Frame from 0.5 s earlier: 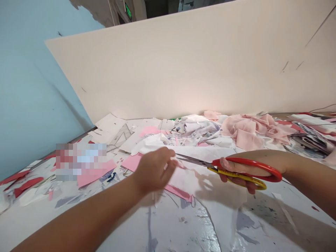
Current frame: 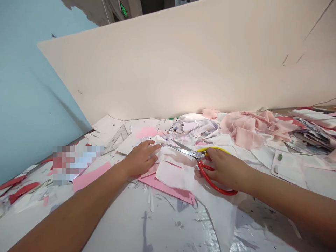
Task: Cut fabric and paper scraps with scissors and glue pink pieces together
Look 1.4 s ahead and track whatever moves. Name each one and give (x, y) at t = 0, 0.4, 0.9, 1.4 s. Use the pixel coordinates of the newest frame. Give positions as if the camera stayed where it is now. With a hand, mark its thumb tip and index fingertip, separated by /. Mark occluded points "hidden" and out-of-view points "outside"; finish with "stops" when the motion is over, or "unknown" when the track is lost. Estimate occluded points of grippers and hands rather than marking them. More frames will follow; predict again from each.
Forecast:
scissors with red and yellow handles: (203, 157) (216, 147) (221, 157) (227, 154)
large pink paper sheet: (163, 185) (178, 190) (185, 192) (185, 192)
left hand: (156, 156)/(161, 148) (164, 164)/(165, 163) (184, 185)/(184, 186) (174, 163)/(175, 169)
right hand: (205, 168)/(211, 165) (213, 152)/(219, 150) (218, 146)/(226, 170) (229, 142)/(233, 167)

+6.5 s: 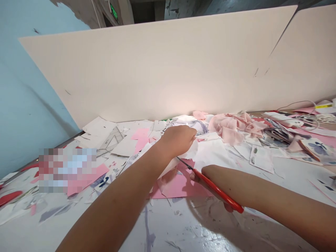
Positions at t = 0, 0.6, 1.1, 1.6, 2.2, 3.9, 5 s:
scissors with red and yellow handles: (204, 178) (205, 178) hidden hidden (179, 151) (227, 176) (207, 171)
large white fabric: (197, 154) (195, 153) (191, 153) (189, 153) (189, 149) (182, 157) (179, 158)
left hand: (188, 138)/(187, 143) (181, 133)/(180, 139) (172, 130)/(160, 133) (154, 138)/(155, 130) (164, 177)/(168, 176) (175, 215)/(162, 232) (173, 228)/(180, 210)
right hand: (223, 207)/(209, 200) (210, 184)/(223, 189) unknown

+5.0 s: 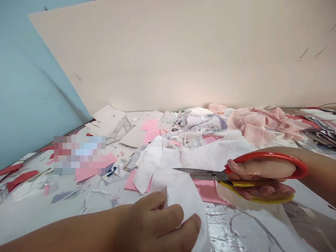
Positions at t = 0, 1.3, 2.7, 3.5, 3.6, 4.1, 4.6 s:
scissors with red and yellow handles: (234, 178) (249, 159) hidden (211, 143) stops
large white fabric: (196, 157) (199, 148) stops
small white fabric piece: hidden (167, 161) (161, 140) (181, 159) (184, 157) stops
left hand: (192, 251)/(199, 225) (154, 148)/(152, 144) (147, 137)/(155, 133) (169, 153)/(164, 148) (168, 153)/(163, 153) (167, 151)/(164, 153) (167, 175)/(168, 162)
right hand: (225, 158)/(256, 194) (243, 165)/(255, 168) unknown

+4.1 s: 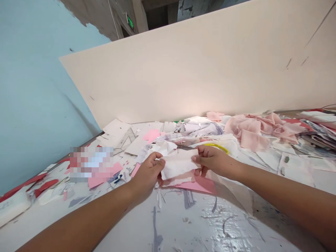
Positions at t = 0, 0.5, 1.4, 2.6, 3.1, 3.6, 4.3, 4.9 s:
small white fabric piece: (180, 164) (181, 163) (175, 165) (177, 163) (177, 164) (179, 170) (179, 178) (177, 163)
left hand: (164, 158)/(162, 160) (165, 180)/(166, 168) (163, 162)/(153, 162) (164, 161)/(157, 167) (165, 163)/(157, 165) (163, 165)/(158, 165) (166, 167)/(160, 167) (164, 163)/(159, 165)
right hand: (190, 158)/(197, 160) (194, 161)/(198, 158) (189, 167)/(189, 162) (189, 159)/(191, 160) (189, 158)/(192, 162) (190, 162)/(195, 169) (180, 180)/(183, 181) (188, 159)/(191, 160)

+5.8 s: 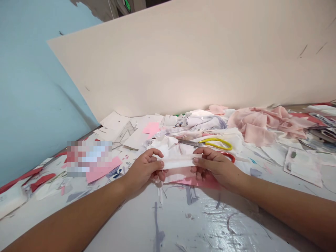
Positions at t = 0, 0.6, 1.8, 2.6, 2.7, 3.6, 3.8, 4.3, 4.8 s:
small white fabric piece: (179, 162) (179, 159) (180, 154) (181, 157) (181, 157) (181, 160) (182, 161) (182, 159) (183, 165)
left hand: (164, 163)/(162, 160) (163, 160)/(164, 162) (161, 157)/(160, 152) (162, 159)/(161, 160) (162, 159)/(161, 159) (161, 161)/(162, 163) (163, 159)/(163, 164) (169, 165)/(167, 157) (165, 172)/(166, 176)
right hand: (192, 159)/(195, 158) (196, 154)/(196, 152) (200, 155)/(193, 141) (203, 153)/(205, 150) (203, 154)/(206, 151) (204, 151)/(204, 151) (200, 149)/(203, 154) (199, 151)/(197, 149) (209, 154)/(203, 160)

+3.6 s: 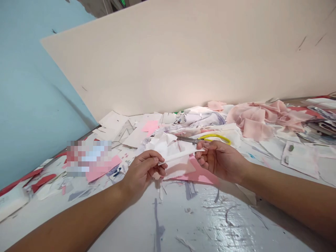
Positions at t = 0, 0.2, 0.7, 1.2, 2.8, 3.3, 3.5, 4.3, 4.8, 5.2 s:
scissors with red and yellow handles: (203, 140) (203, 140) (203, 140) (203, 140) (211, 145) (222, 133) (230, 143) (227, 171) stops
small white fabric piece: (180, 156) (180, 158) (180, 156) (181, 162) (179, 171) (178, 171) (180, 173) (183, 178) stops
left hand: (159, 158)/(160, 160) (162, 156)/(162, 161) (168, 161)/(166, 154) (164, 169)/(165, 173) (189, 149)/(185, 155) (190, 148)/(185, 154) (191, 149)/(188, 157) (194, 159)/(195, 163) stops
right hand: (202, 147)/(202, 147) (198, 145)/(201, 150) (198, 147)/(196, 145) (207, 150)/(201, 156) (215, 151)/(217, 149) (220, 139)/(227, 140) (224, 155)/(230, 150) (228, 189)/(227, 172) (223, 185)/(229, 177) (220, 181)/(225, 175)

